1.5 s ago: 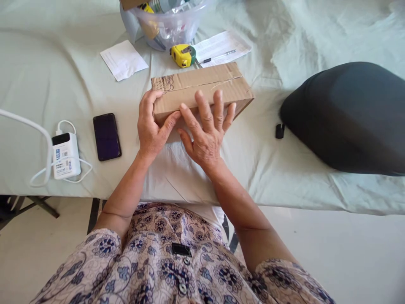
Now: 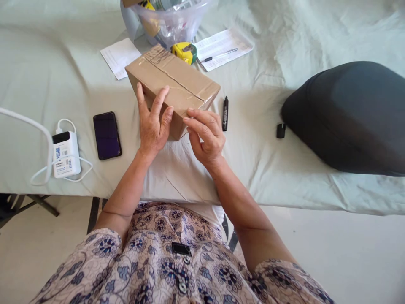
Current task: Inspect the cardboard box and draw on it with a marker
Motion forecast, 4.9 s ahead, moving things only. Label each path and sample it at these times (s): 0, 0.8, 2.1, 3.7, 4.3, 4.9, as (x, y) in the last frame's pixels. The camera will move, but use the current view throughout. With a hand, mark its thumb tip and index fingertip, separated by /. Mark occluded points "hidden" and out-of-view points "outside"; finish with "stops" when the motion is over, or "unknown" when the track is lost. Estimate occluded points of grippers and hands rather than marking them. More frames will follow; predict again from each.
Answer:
taped cardboard box with scribbles: (172, 87) (172, 87) (168, 82) (172, 86) (184, 88) (183, 86)
left hand: (170, 113)/(165, 88) (190, 127)/(168, 91) (184, 121)/(164, 91) (152, 95)/(144, 98) (150, 95)/(150, 101) (143, 92)/(150, 100)
right hand: (191, 130)/(179, 120) (203, 116)/(207, 89) (173, 130)/(208, 97) (186, 131)/(175, 117) (199, 119)/(200, 94) (195, 123)/(195, 96)

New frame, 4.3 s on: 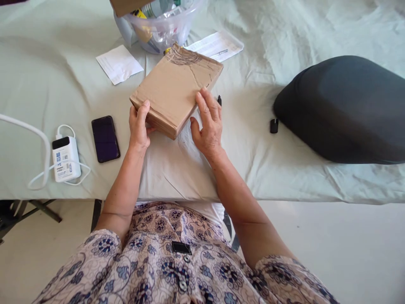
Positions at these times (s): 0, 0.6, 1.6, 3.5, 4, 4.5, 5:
taped cardboard box with scribbles: (177, 89) (175, 88) (187, 67) (179, 103) (182, 99) (177, 97) (182, 101)
left hand: (145, 98)/(145, 104) (138, 95)/(145, 102) (133, 95)/(159, 105) (139, 108)/(140, 83) (166, 119)/(149, 89) (153, 110)/(141, 88) (147, 112)/(133, 87)
right hand: (192, 118)/(192, 94) (188, 123)/(187, 97) (177, 132)/(165, 131) (198, 111)/(220, 91) (202, 110)/(219, 99) (205, 109)/(214, 99) (218, 102)/(217, 97)

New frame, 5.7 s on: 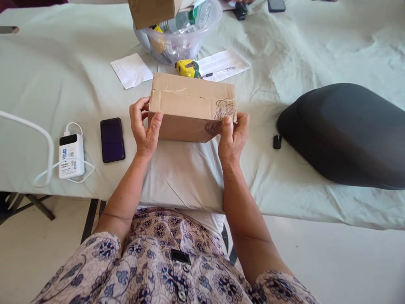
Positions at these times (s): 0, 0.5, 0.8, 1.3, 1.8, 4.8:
taped cardboard box with scribbles: (192, 107) (193, 106) (196, 103) (195, 103) (180, 83) (205, 96)
left hand: (159, 117)/(151, 100) (144, 113)/(150, 98) (150, 114)/(153, 96) (150, 113)/(151, 98) (155, 118)/(142, 97) (168, 116)/(160, 101)

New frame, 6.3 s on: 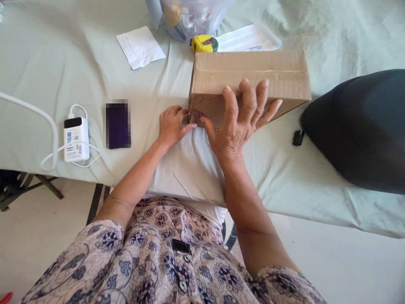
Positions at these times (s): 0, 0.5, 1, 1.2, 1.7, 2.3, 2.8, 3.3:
taped cardboard box with scribbles: (248, 84) (243, 81) (237, 80) (232, 80) (217, 83) stops
black marker: hidden (242, 128) (242, 128) (250, 123) (267, 112) (288, 99) (199, 146) (207, 135)
left hand: (193, 124)/(188, 114) (188, 119)/(191, 119) (185, 119)/(189, 119) (180, 119)/(185, 121) (170, 115)/(174, 118) (173, 117)/(176, 123) (170, 117)/(174, 118) (156, 97)/(158, 101)
right hand: (204, 114)/(218, 91) (201, 111)/(209, 89) (200, 110)/(202, 89) (215, 105)/(220, 88) (240, 112)/(233, 109) (287, 107)/(287, 89) (186, 143)/(188, 139) (192, 128)/(192, 129)

